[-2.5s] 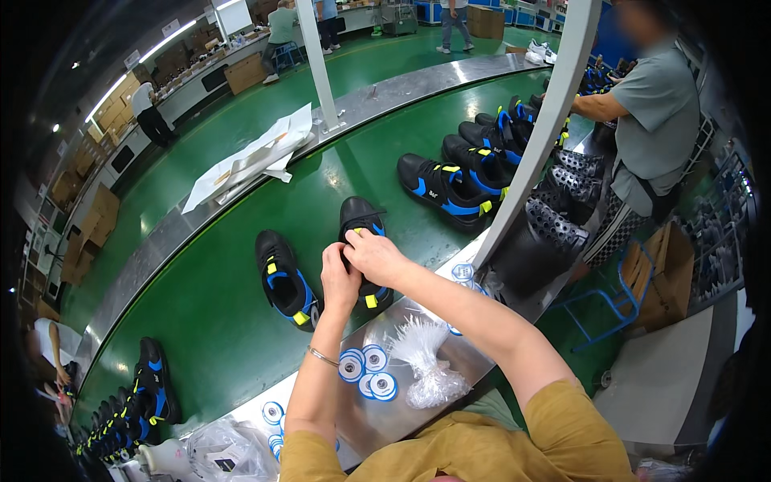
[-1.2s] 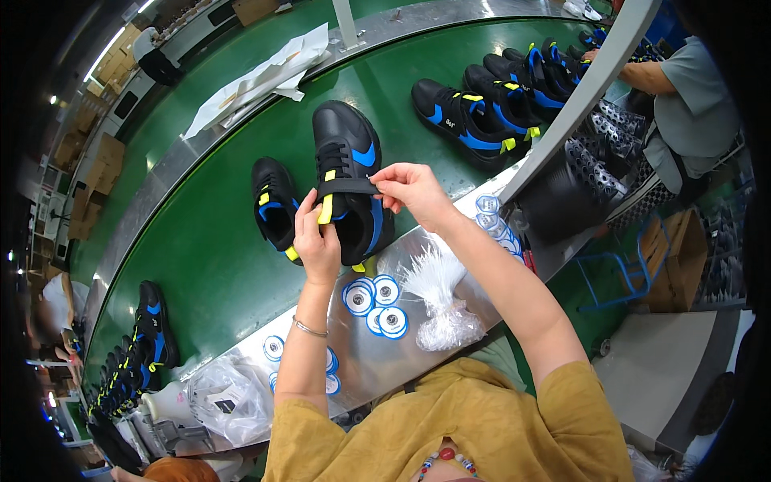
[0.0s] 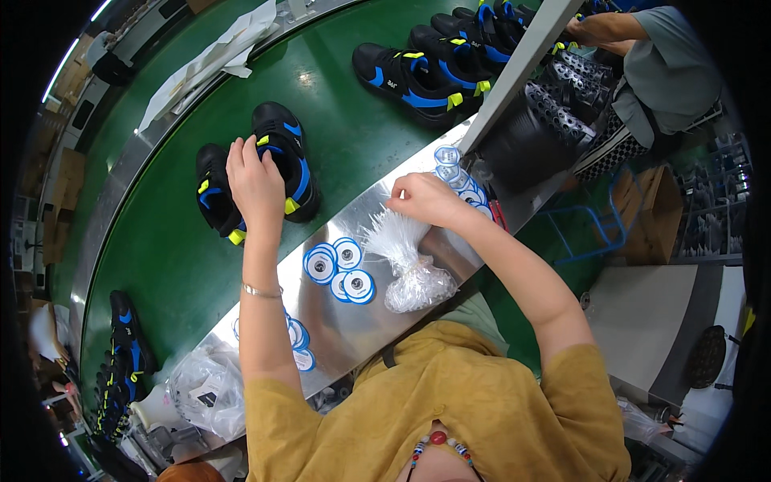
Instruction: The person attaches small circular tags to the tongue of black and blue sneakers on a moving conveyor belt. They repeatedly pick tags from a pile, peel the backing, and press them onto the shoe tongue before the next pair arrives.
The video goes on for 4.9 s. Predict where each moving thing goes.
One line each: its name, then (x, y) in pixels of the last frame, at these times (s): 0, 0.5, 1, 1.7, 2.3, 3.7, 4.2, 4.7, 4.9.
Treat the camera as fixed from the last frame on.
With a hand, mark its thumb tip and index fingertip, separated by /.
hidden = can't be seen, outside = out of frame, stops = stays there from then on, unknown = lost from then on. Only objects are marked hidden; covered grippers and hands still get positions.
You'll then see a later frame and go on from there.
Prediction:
black and blue sneaker: (286, 159) (269, 184) stops
round blue and white tag: hidden hidden (320, 265) (321, 262) (310, 263) (374, 205) (395, 208) (422, 187) (446, 177)
thin clear plastic loop fastener: hidden (390, 210) (389, 200) (425, 168) (402, 199) (374, 199) (393, 191) (419, 168) (424, 128)
left hand: (263, 152)/(254, 139) (376, 264)/(377, 251) (427, 284)/(425, 252) (322, 263)/(306, 248) (310, 257)/(304, 254) (358, 214)/(364, 200) (386, 193)/(386, 193) (413, 160)/(413, 154) (404, 137)/(401, 134)
right hand: (394, 204)/(400, 199) (393, 209)/(399, 205) (392, 196)/(396, 195) (425, 163)/(426, 168) (404, 195)/(405, 195) (386, 218)/(367, 187) (403, 191)/(394, 194) (429, 170)/(422, 172) (443, 137)/(444, 138)

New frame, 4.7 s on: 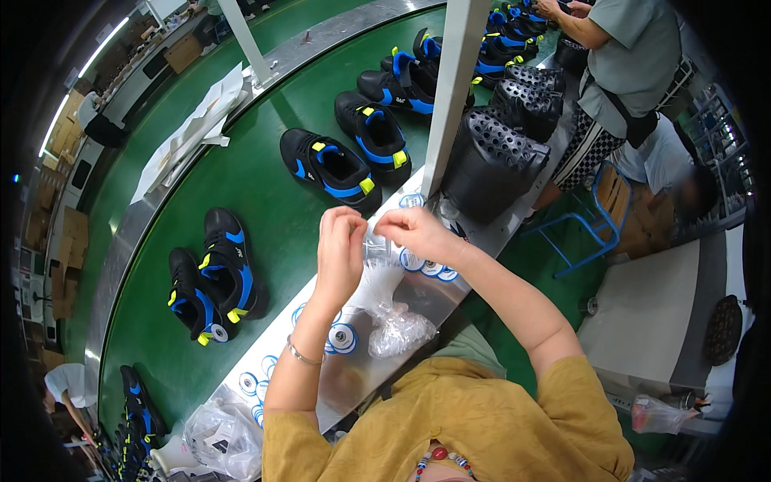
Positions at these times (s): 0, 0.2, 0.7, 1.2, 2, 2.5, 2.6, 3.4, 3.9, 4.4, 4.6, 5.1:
round blue and white tag: (375, 249) (403, 231) hidden hidden hidden hidden hidden hidden hidden (342, 243) stops
thin clear plastic loop fastener: (370, 230) (376, 186) (354, 183) (330, 181) (323, 182) (320, 179) (318, 181) (311, 188) (330, 202) hidden hidden hidden
left hand: (361, 225)/(360, 220) (357, 197)/(356, 194) (347, 190)/(354, 191) (314, 179)/(318, 181) (318, 188)/(323, 178) (323, 196)/(315, 176) (323, 196)/(315, 175) (318, 202)/(310, 179) (331, 214)/(329, 205) (296, 262)/(296, 260) (353, 302)/(350, 295) (416, 313)/(400, 284)
right hand: (381, 230)/(377, 232) (394, 192)/(396, 192) (368, 196)/(367, 194) (349, 179)/(350, 172) (329, 187)/(330, 184) (328, 185)/(328, 178) (327, 189)/(327, 181) (325, 195)/(318, 188) (336, 192)/(335, 189) (371, 240)/(370, 239) (363, 249)/(369, 245) (360, 223)/(366, 224)

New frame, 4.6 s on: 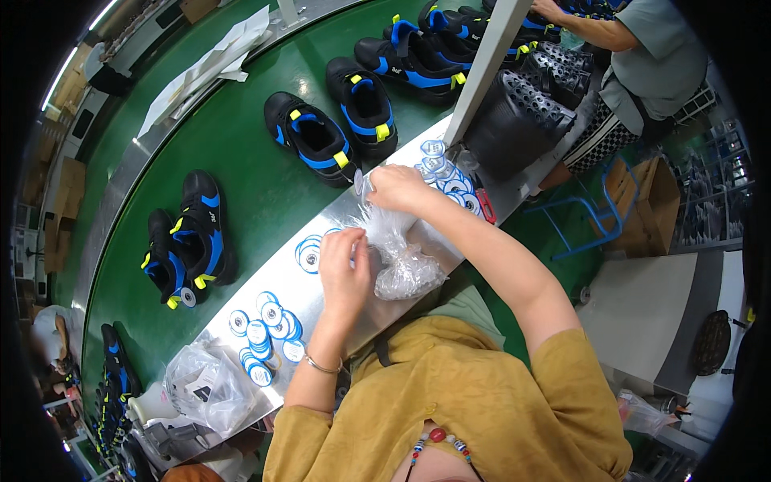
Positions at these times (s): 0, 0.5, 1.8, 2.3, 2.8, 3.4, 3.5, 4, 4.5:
round blue and white tag: (311, 255) (311, 255) (325, 245) (325, 246) (322, 248) (354, 176) (359, 174) (365, 170) (377, 174)
thin clear plastic loop fastener: hidden (372, 170) (420, 154) (405, 170) (389, 188) (370, 187) (372, 186) (376, 183) (381, 178)
left hand: (363, 241)/(362, 233) (424, 262)/(412, 230) (325, 245)/(313, 234) (323, 243)/(313, 239) (320, 245)/(315, 245) (347, 184)/(338, 184) (350, 183)/(342, 184) (357, 181)/(346, 181) (352, 178)/(355, 178)
right hand: (377, 192)/(382, 190) (378, 166)/(382, 168) (420, 149)/(419, 154) (406, 167)/(407, 169) (399, 185)/(392, 190) (375, 188)/(382, 192) (379, 186)/(386, 190) (381, 183)/(387, 186) (385, 178)/(389, 179)

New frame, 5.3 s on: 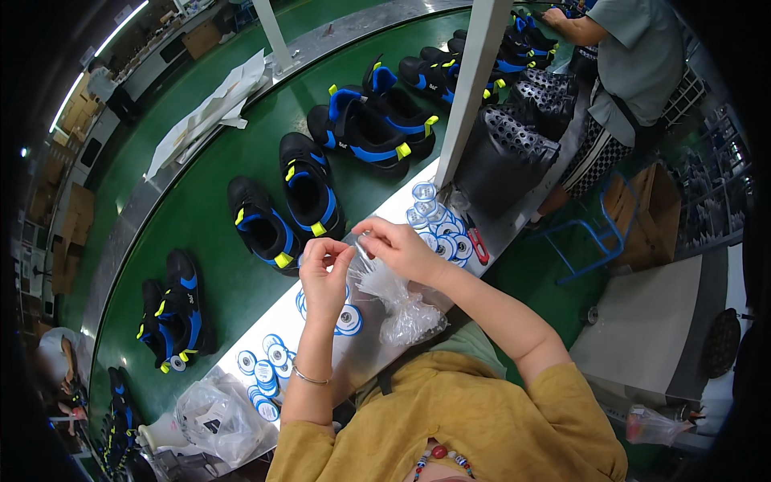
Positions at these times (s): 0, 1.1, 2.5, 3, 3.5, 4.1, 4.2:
round blue and white tag: (364, 255) (413, 215) (377, 186) (379, 190) (374, 194) stops
thin clear plastic loop fastener: (355, 242) (382, 179) (371, 169) (370, 172) (361, 176) stops
left hand: (350, 248)/(344, 247) (347, 188)/(333, 174) (366, 172)/(363, 175) (366, 174)/(361, 178) (355, 182)/(352, 168) stops
right hand: (362, 243)/(358, 234) (406, 181)/(406, 182) (377, 163)/(375, 162) (373, 165)/(369, 164) (364, 171)/(366, 169) (360, 176)/(362, 173) (360, 178)/(362, 175)

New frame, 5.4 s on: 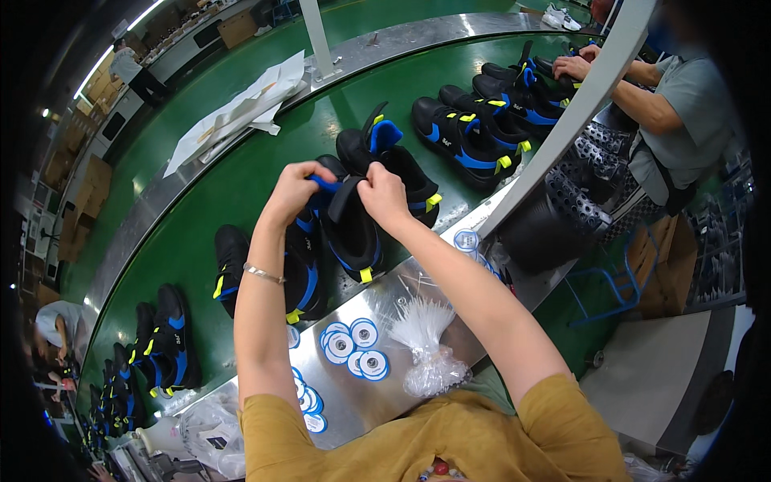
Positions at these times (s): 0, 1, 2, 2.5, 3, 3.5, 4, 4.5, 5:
black and blue sneaker: (347, 221) (337, 223) (341, 222) (328, 234) (325, 240) (306, 234) (288, 241) stops
black and blue sneaker: (395, 171) (395, 171) (395, 171) (395, 171) (395, 171) (395, 171) (362, 207) (368, 215) (364, 220)
left hand: (315, 190)/(331, 179) (327, 229)/(316, 209) (357, 243)/(339, 208) (356, 249)/(319, 216) (339, 244)/(317, 219) (307, 204)/(293, 184) (337, 194)/(328, 174) (350, 206)/(339, 183) (342, 211)/(344, 207)
right hand: (362, 181)/(368, 181) (355, 212)/(336, 206) (377, 209)/(370, 195) (372, 224)/(348, 210) (371, 226)/(349, 204) (381, 224)/(376, 209) (384, 180)/(375, 168) (363, 185)/(355, 164) (369, 189)/(356, 186)

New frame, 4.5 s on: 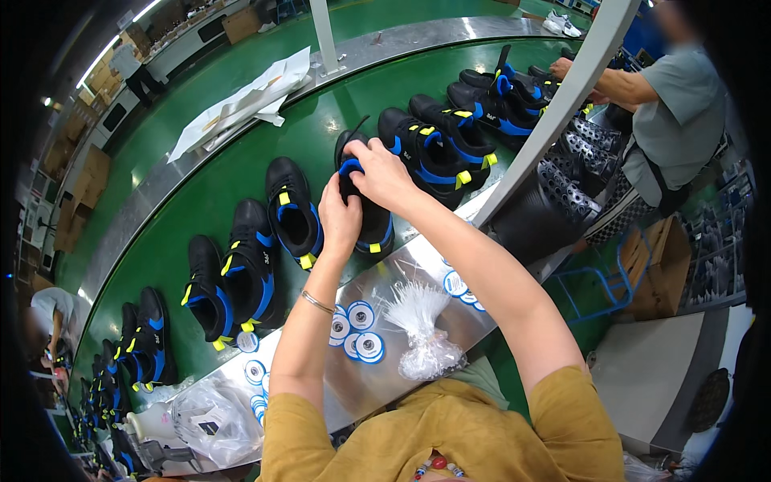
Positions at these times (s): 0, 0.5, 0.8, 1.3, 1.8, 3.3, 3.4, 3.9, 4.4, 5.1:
black and blue sneaker: (365, 199) (360, 205) (356, 207) (356, 206) (329, 208) (314, 228) stops
thin clear plastic loop fastener: hidden hidden hidden hidden hidden hidden hidden hidden (404, 267) (460, 238)
left hand: (347, 196)/(337, 174) (339, 201)/(341, 197) (335, 205)/(329, 198) (344, 196)/(345, 185) (299, 240)/(301, 224) (357, 284)/(355, 274) (367, 296)/(366, 285) (419, 297)/(412, 280) (441, 314)/(432, 290) (406, 317)/(401, 299)
right hand: (361, 175)/(354, 155) (366, 180)/(353, 177) (350, 197)/(345, 191) (390, 176)/(397, 165) (348, 197)/(344, 195) (389, 278)/(388, 273) (391, 268)/(390, 263) (410, 273)/(409, 275) (410, 262)/(412, 260) (476, 228)/(464, 233)

